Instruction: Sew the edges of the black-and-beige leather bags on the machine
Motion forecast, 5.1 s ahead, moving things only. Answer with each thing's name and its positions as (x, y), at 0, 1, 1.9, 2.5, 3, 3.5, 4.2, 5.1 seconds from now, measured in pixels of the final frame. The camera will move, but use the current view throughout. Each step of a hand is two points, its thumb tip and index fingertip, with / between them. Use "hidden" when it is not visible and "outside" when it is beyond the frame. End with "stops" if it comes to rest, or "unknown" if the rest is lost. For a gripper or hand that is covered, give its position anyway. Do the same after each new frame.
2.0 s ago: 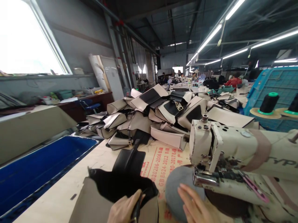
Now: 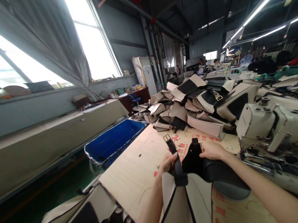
black-and-beige leather bag with buckle strap: (191, 186) (203, 191) (203, 190) (220, 193) (233, 190) (238, 180) (241, 177) (245, 182)
left hand: (176, 156)/(173, 169) (188, 154)/(184, 164) (184, 145)/(182, 157) (193, 168)/(188, 181) (217, 170)/(221, 159) (232, 161)/(237, 156) (231, 168)/(238, 163) (231, 173)/(239, 170)
right hand: (203, 156)/(205, 156) (213, 155)/(216, 154) (212, 154)/(216, 153) (220, 159)/(224, 162) (249, 179)/(250, 185) (249, 168)/(242, 159) (251, 174)/(244, 163) (250, 175)/(238, 171)

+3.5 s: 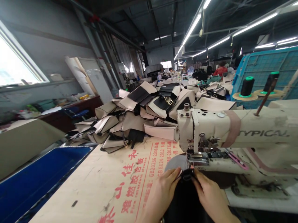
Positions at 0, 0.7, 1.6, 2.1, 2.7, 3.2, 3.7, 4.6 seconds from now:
black-and-beige leather bag with buckle strap: (186, 199) (187, 196) (190, 201) (189, 201) (188, 201) (192, 209) (192, 210) (193, 212)
left hand: (179, 180)/(183, 170) (178, 189)/(183, 180) (179, 196)/(185, 189) unknown
right hand: (195, 178)/(190, 168) (196, 186)/(189, 177) (194, 190)/(185, 189) (200, 199)/(191, 197) (201, 197)/(192, 200) (199, 198)/(199, 204) (196, 198)/(196, 198) (196, 194)/(190, 193)

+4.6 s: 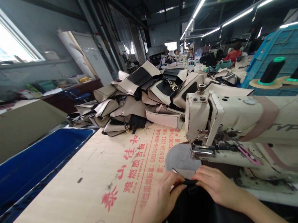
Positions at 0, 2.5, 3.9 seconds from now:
black-and-beige leather bag with buckle strap: (196, 203) (153, 175) (153, 171)
left hand: (182, 186)/(186, 181) (198, 147)/(183, 152) (190, 146)/(183, 155)

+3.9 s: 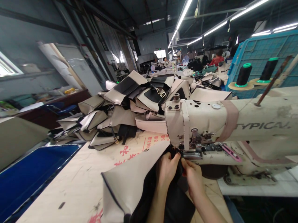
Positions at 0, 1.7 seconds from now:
right hand: (182, 159)/(180, 165) (232, 179)/(227, 178)

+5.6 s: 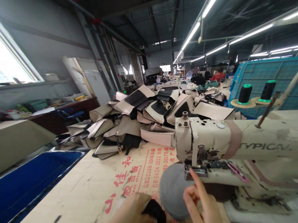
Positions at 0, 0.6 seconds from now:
black-and-beige leather bag with buckle strap: (149, 212) outside
left hand: outside/(147, 215) outside
right hand: (189, 198)/(190, 176) (191, 209)/(182, 191)

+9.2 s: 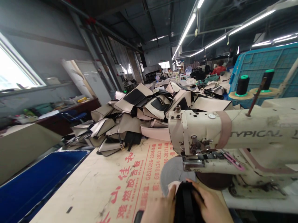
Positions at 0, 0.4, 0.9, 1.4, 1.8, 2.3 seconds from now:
black-and-beige leather bag with strap: (184, 203) (181, 212) (184, 202) (184, 208) (180, 209) (179, 212)
left hand: (169, 206)/(175, 187) (176, 190)/(182, 185) (179, 185)/(181, 184) (179, 192)/(183, 191) (176, 189)/(177, 193) (176, 183)/(175, 189)
right hand: (197, 194)/(186, 182) (193, 193)/(182, 185) (188, 188)/(189, 195) (186, 188)/(191, 197) (183, 188)/(178, 185) (182, 185)/(180, 189)

